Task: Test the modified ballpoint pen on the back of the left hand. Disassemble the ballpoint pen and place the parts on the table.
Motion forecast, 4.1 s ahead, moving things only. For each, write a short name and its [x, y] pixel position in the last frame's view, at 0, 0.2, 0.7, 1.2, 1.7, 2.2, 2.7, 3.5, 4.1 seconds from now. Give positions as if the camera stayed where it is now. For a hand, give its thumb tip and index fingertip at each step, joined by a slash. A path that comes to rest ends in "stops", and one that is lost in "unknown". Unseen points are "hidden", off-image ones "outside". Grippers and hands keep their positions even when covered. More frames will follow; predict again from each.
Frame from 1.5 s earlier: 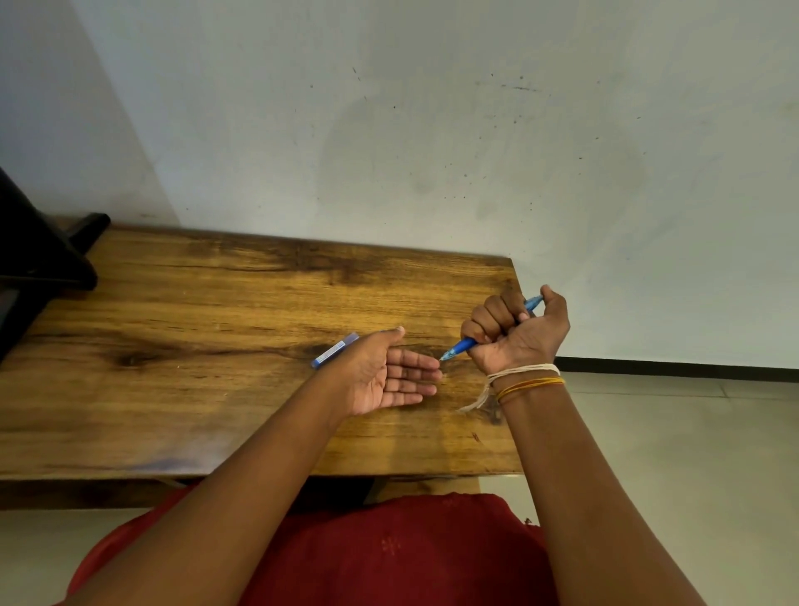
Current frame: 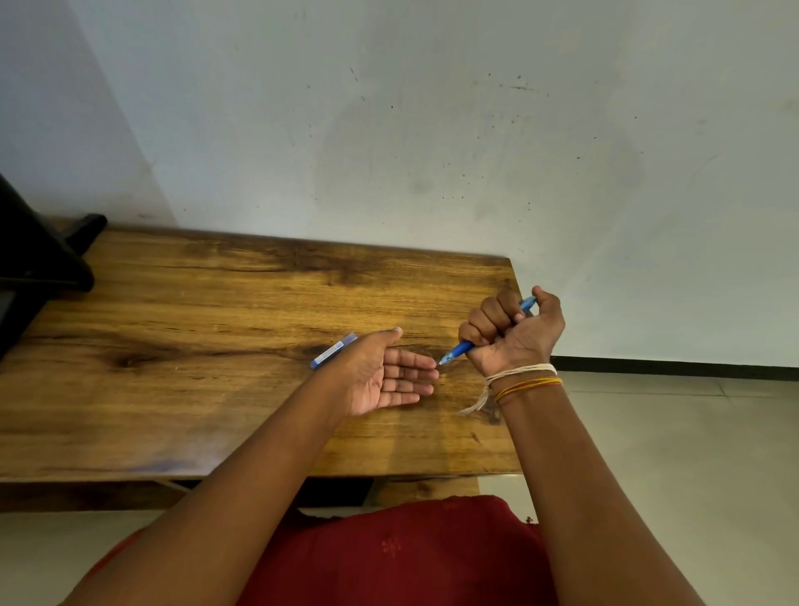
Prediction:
blue pen-style mechanical pencil: [488, 331] [489, 331] [488, 332] [488, 331] [488, 332] [485, 332] [486, 332] [469, 329] [463, 313]
left hand: [401, 333]/[433, 372] [401, 334]/[433, 373] [402, 334]/[434, 373] [402, 334]/[434, 372] [403, 334]/[435, 375] [403, 335]/[435, 374] [404, 334]/[434, 374] [397, 329]/[424, 366] [387, 325]/[402, 357]
right hand: [532, 288]/[518, 321] [533, 288]/[519, 321] [533, 290]/[518, 324] [532, 291]/[518, 323] [531, 291]/[518, 325] [528, 290]/[516, 323] [529, 293]/[517, 325] [475, 320]/[484, 305] [460, 301]/[466, 299]

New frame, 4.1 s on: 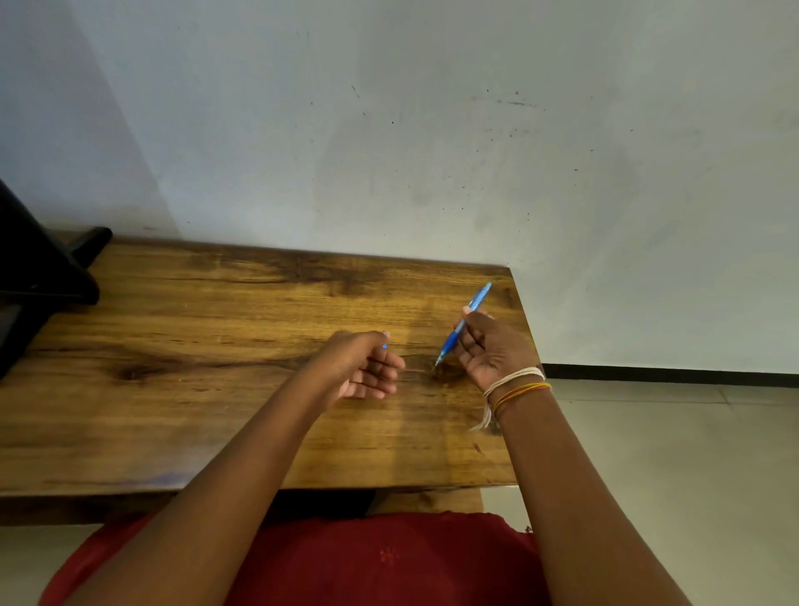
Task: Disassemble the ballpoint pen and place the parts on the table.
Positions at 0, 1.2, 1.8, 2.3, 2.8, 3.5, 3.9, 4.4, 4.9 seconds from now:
blue pen-style mechanical pencil: [463, 324] [438, 315] [438, 315] [438, 315] [438, 315] [438, 315] [449, 348] [402, 345] [401, 347]
small lead refill tube with white label: hidden [350, 355] [359, 333] [360, 328] [363, 332] [372, 339] [376, 348] [371, 353] [367, 356]
small blue tube cap: [385, 346] hidden hidden [380, 319] [384, 326] [385, 330] [391, 329] [370, 328] [368, 332]
left hand: [388, 335]/[402, 368] [361, 360]/[350, 353] [364, 335]/[358, 330] [362, 329]/[360, 323] [362, 333]/[362, 326] [374, 340]/[370, 334] [387, 332]/[382, 338] [374, 334]/[365, 344] [351, 323]/[356, 341]
right hand: [460, 311]/[466, 309] [382, 348]/[383, 339] [380, 321]/[381, 313] [385, 321]/[381, 313] [387, 331]/[384, 321] [389, 330]/[388, 324] [438, 340]/[465, 343] [395, 343]/[406, 348] [405, 330]/[408, 348]

